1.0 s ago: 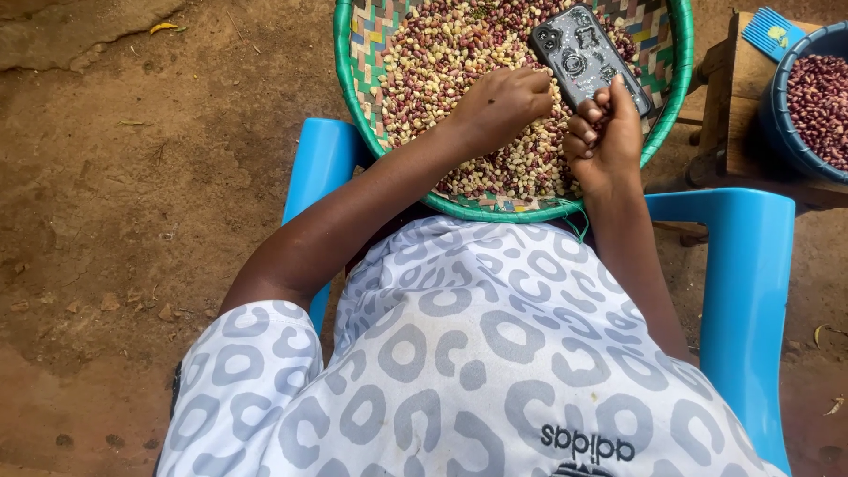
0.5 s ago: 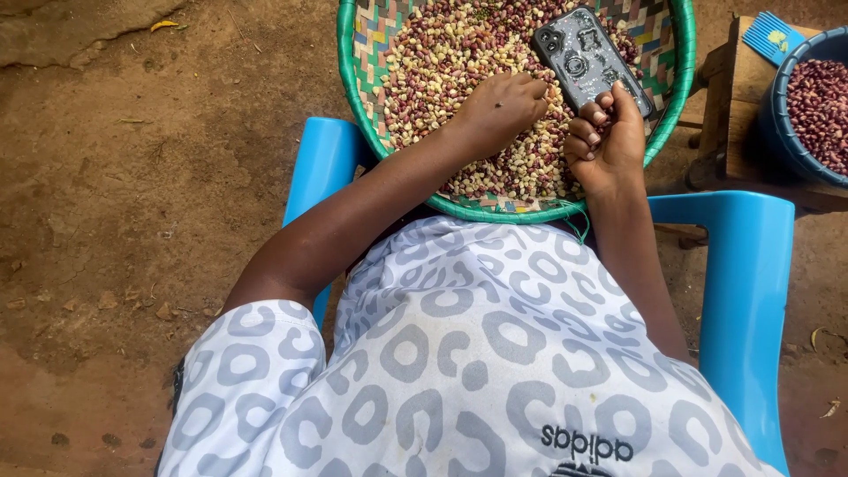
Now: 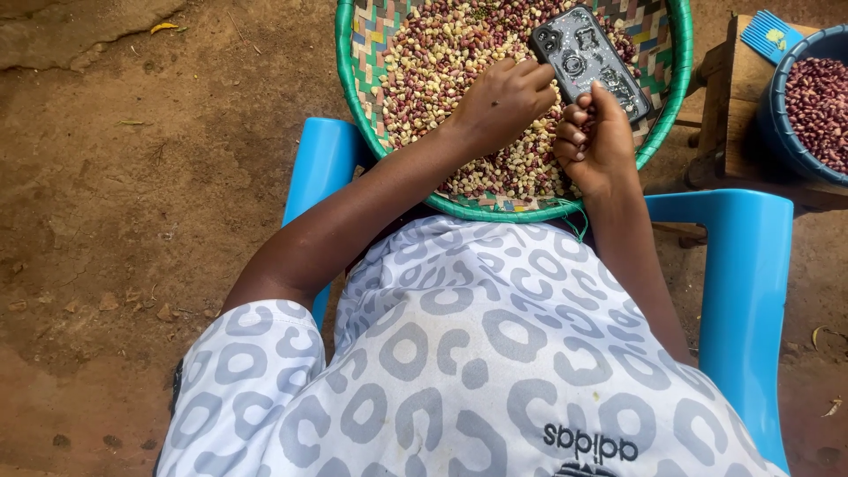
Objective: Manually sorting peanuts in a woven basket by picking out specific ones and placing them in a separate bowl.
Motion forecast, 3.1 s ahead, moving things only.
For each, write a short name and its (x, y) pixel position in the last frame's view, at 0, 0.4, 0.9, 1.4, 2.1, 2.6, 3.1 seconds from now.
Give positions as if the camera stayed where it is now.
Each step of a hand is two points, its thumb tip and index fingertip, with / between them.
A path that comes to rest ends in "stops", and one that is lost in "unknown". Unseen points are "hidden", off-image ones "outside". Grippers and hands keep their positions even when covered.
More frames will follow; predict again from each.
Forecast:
handful of dark red peanuts: (587, 129) (570, 127) (579, 126) (579, 126) (568, 128) (584, 127) (583, 126)
left hand: (534, 92)/(541, 99) (558, 86)/(555, 89) (524, 78)/(516, 95) (527, 94)/(520, 104) (556, 94)/(558, 97) (512, 89)/(514, 99) (511, 71)/(541, 68)
right hand: (591, 82)/(586, 103) (577, 82)/(560, 104) (579, 83)/(570, 101) (579, 82)/(570, 101) (567, 88)/(560, 110) (588, 81)/(580, 98) (584, 82)/(576, 99)

